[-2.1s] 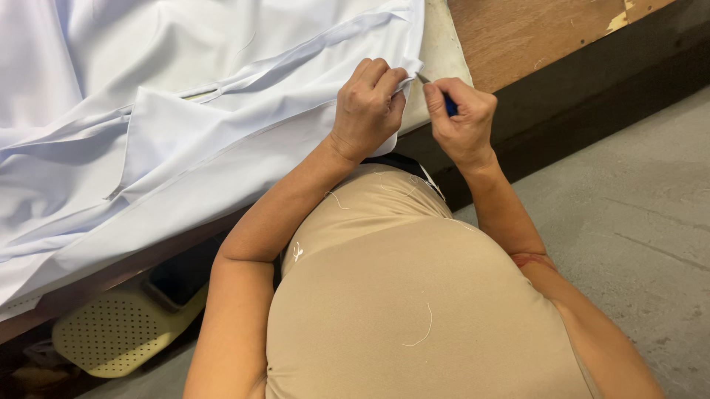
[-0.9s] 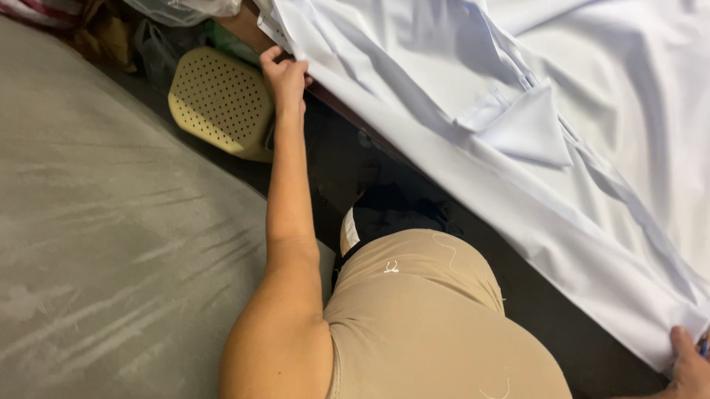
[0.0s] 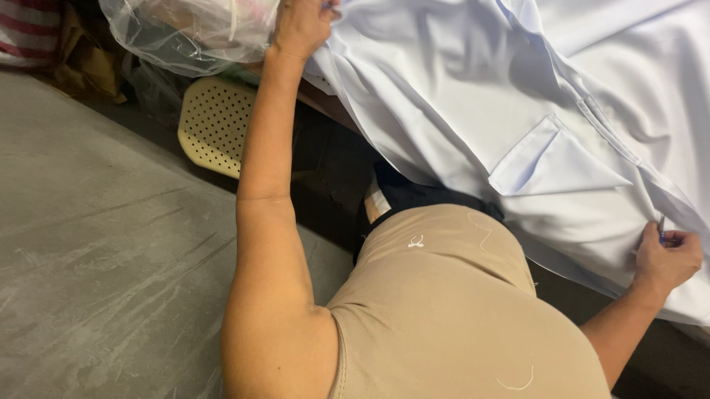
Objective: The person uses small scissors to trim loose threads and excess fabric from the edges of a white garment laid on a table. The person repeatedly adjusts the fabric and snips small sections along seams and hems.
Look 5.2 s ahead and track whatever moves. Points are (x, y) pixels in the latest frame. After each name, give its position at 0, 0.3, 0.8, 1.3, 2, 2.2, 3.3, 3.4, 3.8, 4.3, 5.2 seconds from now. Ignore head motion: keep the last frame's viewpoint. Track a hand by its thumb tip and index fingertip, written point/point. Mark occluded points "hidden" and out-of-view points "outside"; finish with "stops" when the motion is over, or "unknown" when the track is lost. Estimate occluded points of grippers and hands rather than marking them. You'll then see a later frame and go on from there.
white garment: (532, 127) (533, 124) (518, 115) (516, 119) (459, 83) (480, 80) (490, 75) (471, 67) (470, 70) (471, 79) (497, 73)
blue-handled thread snips: (662, 232) (659, 243) (661, 236) (669, 239) (675, 260) (669, 245) outside (688, 248) (602, 169) (578, 156) (628, 170)
right hand: (652, 231)/(662, 240) (650, 240)/(658, 248) (646, 229)/(658, 231) (645, 236)/(678, 237) (664, 255)/(678, 265) (658, 247)/(673, 254) outside (680, 230)/(687, 232) (604, 164)/(594, 167) (571, 147)/(572, 153) (624, 165)/(618, 167)

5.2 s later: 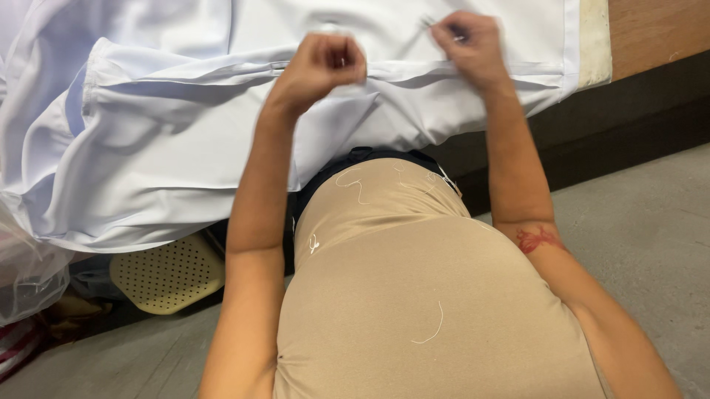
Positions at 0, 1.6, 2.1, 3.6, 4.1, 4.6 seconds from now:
white garment: (238, 94) (246, 93) (252, 78) (246, 87) (248, 87) (239, 102)
blue-handled thread snips: (444, 29) (396, 69) (615, 75) (587, 67) (511, 86) (541, 77)
left hand: (365, 73)/(360, 72) (368, 77)/(360, 65) (177, 134)/(185, 123) (495, 72)/(487, 76) (497, 70)/(490, 75) (338, 68)/(336, 76)
right hand: (436, 29)/(435, 34) (389, 68)/(397, 66) (587, 67)/(601, 70) (561, 55)/(574, 58) (503, 87)/(525, 95) (518, 75)/(544, 67)

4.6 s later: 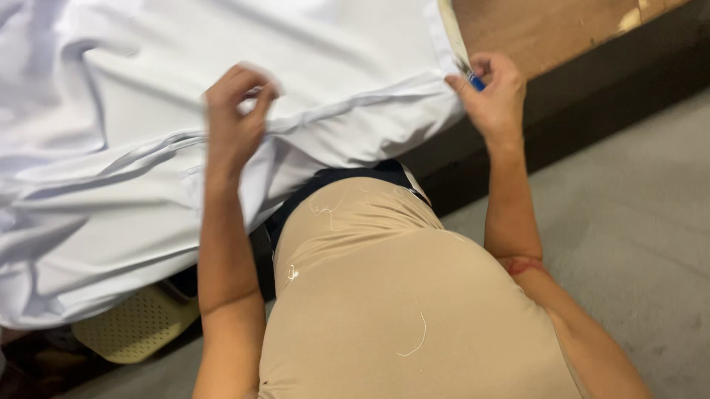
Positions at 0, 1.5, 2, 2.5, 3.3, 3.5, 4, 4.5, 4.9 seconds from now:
white garment: (177, 133) (234, 54) outside (236, 41) (229, 104) (239, 98) (226, 118) (257, 95) (212, 129)
blue-handled thread snips: (472, 76) outside outside (595, 10) (442, 43) (443, 35) (452, 46) (519, 58) (526, 82)
left hand: (270, 89)/(270, 97) (42, 187)/(20, 163) unknown
right hand: (451, 76)/(473, 67) outside outside (579, 14)/(594, 10) (441, 47)/(439, 26) (441, 41)/(434, 23) (451, 46)/(442, 29) (518, 67)/(520, 44) (511, 88)/(529, 78)

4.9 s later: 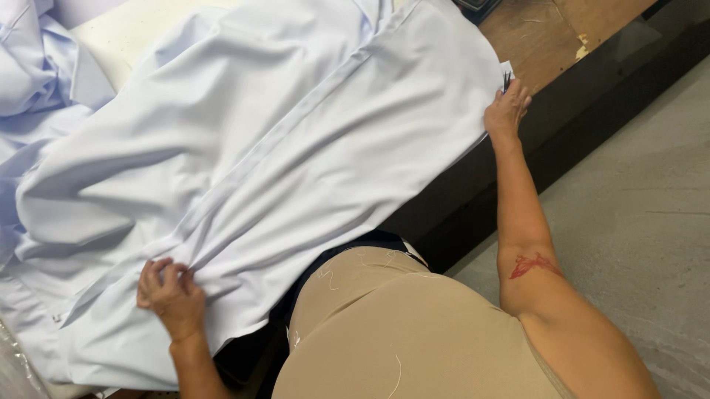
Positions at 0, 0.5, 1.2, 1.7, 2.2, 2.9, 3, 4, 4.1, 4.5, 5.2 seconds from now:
white garment: (250, 188) (248, 193) (241, 212) (257, 204) (255, 204) (254, 206) (255, 206) (239, 213) (238, 214) (256, 201) (237, 196)
blue-handled thread snips: (507, 83) (383, 101) (394, 119) (359, 87) (350, 118) (343, 113) (341, 112) (428, 65) (429, 65) (434, 56) (430, 59)
left hand: (188, 274)/(188, 273) (237, 235)/(205, 212) (335, 132)/(322, 121) (320, 115)/(319, 119) (318, 108)/(318, 114) (318, 107)/(318, 112) (318, 107)/(319, 111) (311, 175)/(304, 159) (316, 177)/(310, 160) (320, 157)/(316, 156) (411, 153)/(413, 104)
right hand: (496, 91)/(508, 79) (391, 104)/(385, 90) (389, 117)/(393, 115) (351, 89)/(348, 84) (342, 122)/(350, 116) (337, 116)/(347, 111) (336, 114)/(346, 110) (419, 59)/(425, 63) (422, 63)/(429, 65) (435, 56)/(435, 61) (413, 63)/(429, 54)

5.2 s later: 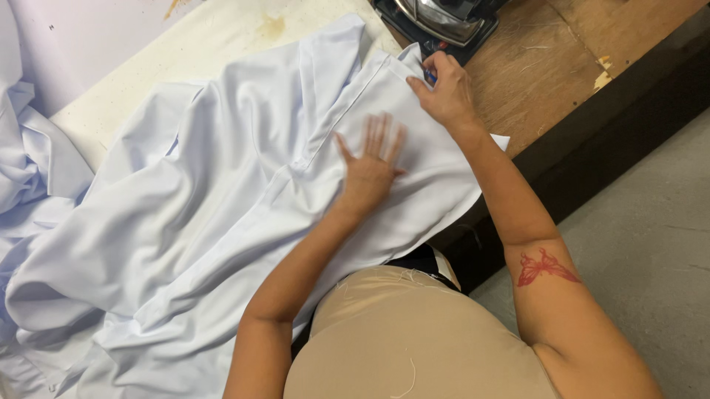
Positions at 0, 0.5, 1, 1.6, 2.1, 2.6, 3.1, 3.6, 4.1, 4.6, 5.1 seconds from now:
white garment: (238, 216) (221, 228) (225, 227) (231, 224) (229, 223) (230, 224) (232, 225) (232, 226) (229, 231) (236, 229) (232, 226)
blue-handled thread snips: (429, 74) (409, 109) (400, 110) (391, 111) (389, 105) (382, 99) (385, 92) (382, 89) (410, 81) (437, 75) (396, 88)
left hand: (407, 173)/(403, 125) (352, 146)/(348, 128) (372, 101)/(366, 100) (372, 92)/(370, 98) (368, 88)/(366, 93) (369, 86)/(366, 91) (369, 87)/(368, 92) (370, 87)/(368, 93) (371, 87)/(370, 90) (393, 120)/(400, 99) (379, 98)/(365, 72)
right hand: (411, 80)/(428, 69) (395, 106)/(404, 97) (406, 103)/(394, 110) (385, 110)/(389, 110) (383, 105)/(389, 103) (382, 106)/(388, 101) (383, 97)/(391, 95) (383, 95)/(388, 90) (403, 81)/(408, 76) (422, 77)/(426, 70) (386, 85)/(400, 90)

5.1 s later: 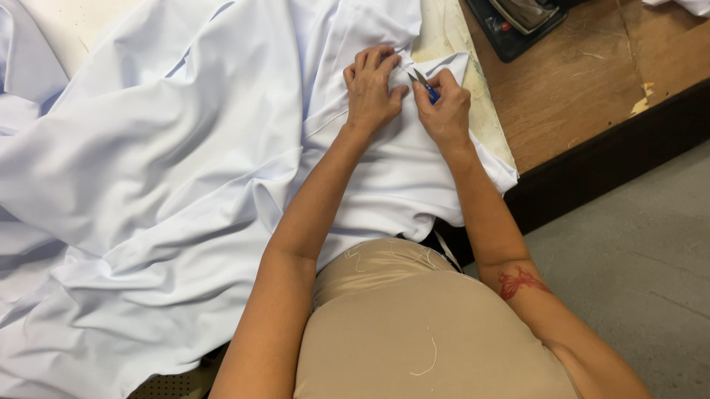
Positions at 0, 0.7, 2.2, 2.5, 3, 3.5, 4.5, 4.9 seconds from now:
white garment: (211, 183) (214, 189) (229, 194) (231, 201) (227, 198) (254, 191) (241, 192) (353, 11)
blue-handled thread snips: (426, 86) (427, 90) hidden (546, 61) (456, 106) (446, 116) (421, 142) outside
left hand: (403, 91)/(399, 61) (406, 91)/(399, 61) (218, 227)/(215, 225) (208, 241)/(207, 234) (210, 236)/(202, 223) (279, 252)/(275, 230) (54, 261)/(50, 238) (187, 110)/(151, 84)
right hand: (417, 81)/(429, 90) (419, 83)/(429, 93) (460, 24)/(461, 25) (530, 70)/(523, 67) (443, 110)/(464, 107) (467, 88)/(476, 74) (399, 139)/(399, 145) outside

